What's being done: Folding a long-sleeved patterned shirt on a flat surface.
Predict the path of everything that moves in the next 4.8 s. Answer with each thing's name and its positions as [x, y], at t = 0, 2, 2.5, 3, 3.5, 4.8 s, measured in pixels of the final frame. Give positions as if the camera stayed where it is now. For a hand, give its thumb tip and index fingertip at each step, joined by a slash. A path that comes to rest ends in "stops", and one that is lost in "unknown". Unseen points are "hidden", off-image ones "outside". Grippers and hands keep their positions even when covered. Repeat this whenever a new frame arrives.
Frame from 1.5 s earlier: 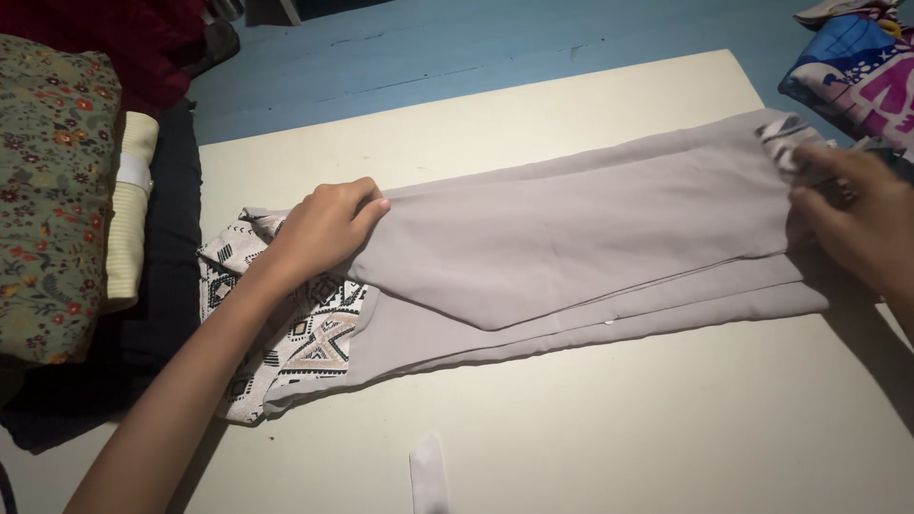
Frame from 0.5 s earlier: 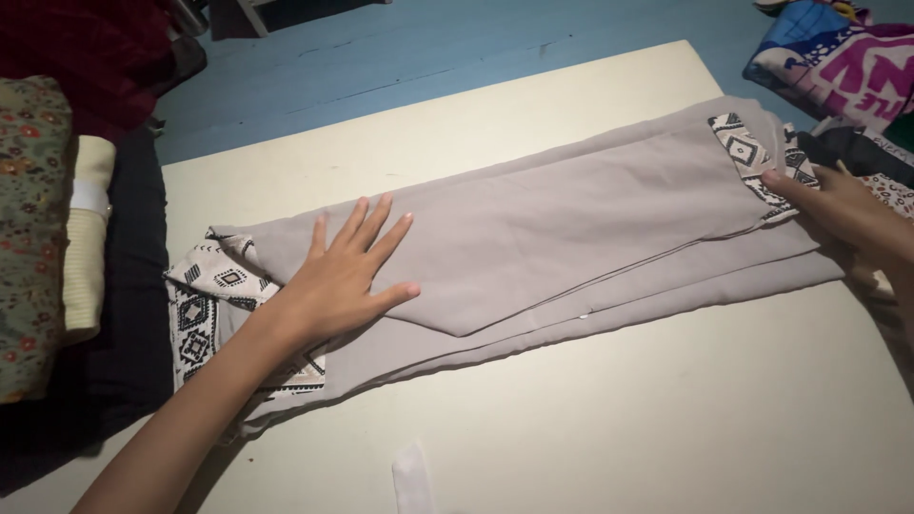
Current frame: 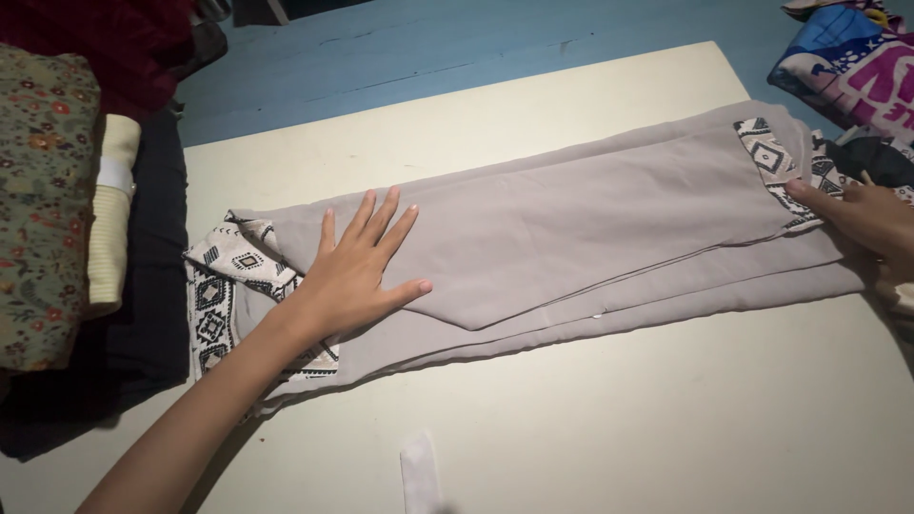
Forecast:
grey long-sleeved shirt with patterned trim: [517, 257] [562, 279] [477, 217] [431, 270] [430, 275] [505, 273]
left hand: [428, 287]/[413, 208] [580, 184]/[596, 168] [332, 206]/[409, 214] [301, 282]/[296, 233] [264, 294]/[236, 220] [423, 297]/[396, 252]

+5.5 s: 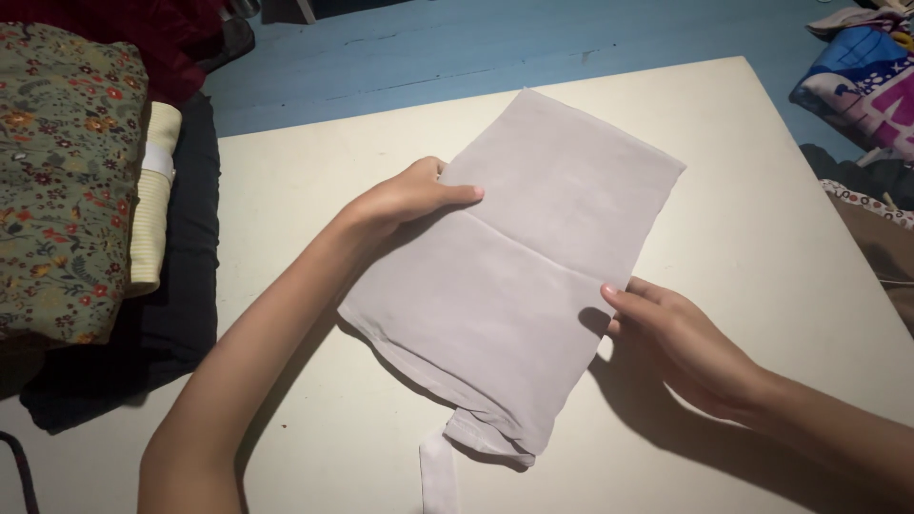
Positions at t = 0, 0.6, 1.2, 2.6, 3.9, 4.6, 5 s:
grey long-sleeved shirt with patterned trim: [517, 268] [556, 252] [509, 32] [450, 5] [493, 187] stops
left hand: [482, 196]/[460, 194] [464, 165]/[432, 78] outside/[388, 2] outside [416, 200]/[376, 140] [438, 185]/[420, 124] [433, 202]/[393, 146]
right hand: [609, 291]/[602, 308] [699, 246]/[701, 213] outside unknown

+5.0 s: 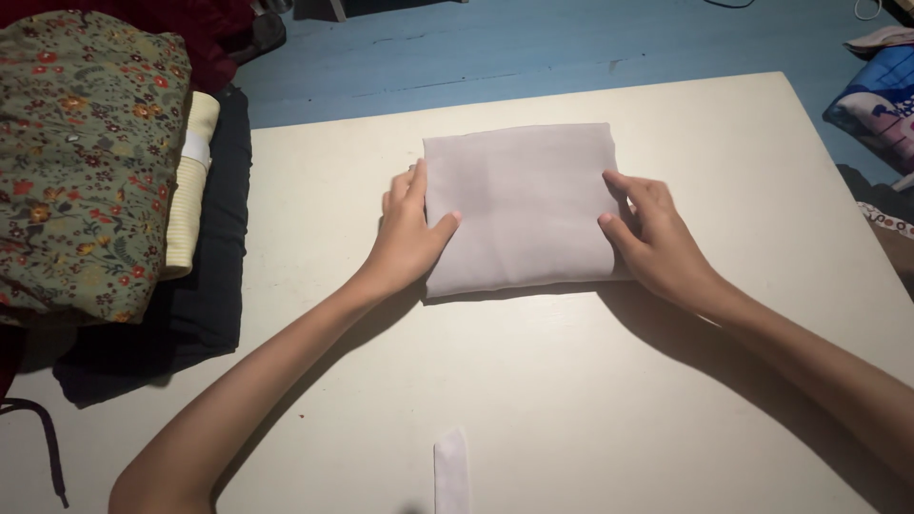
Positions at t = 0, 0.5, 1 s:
grey long-sleeved shirt with patterned trim: [523, 210] [521, 210] [465, 285]
left hand: [455, 218]/[419, 161] [457, 213]/[433, 207] [406, 326]/[330, 244]
right hand: [606, 216]/[610, 173] [597, 190]/[617, 186] [517, 220]/[524, 194]

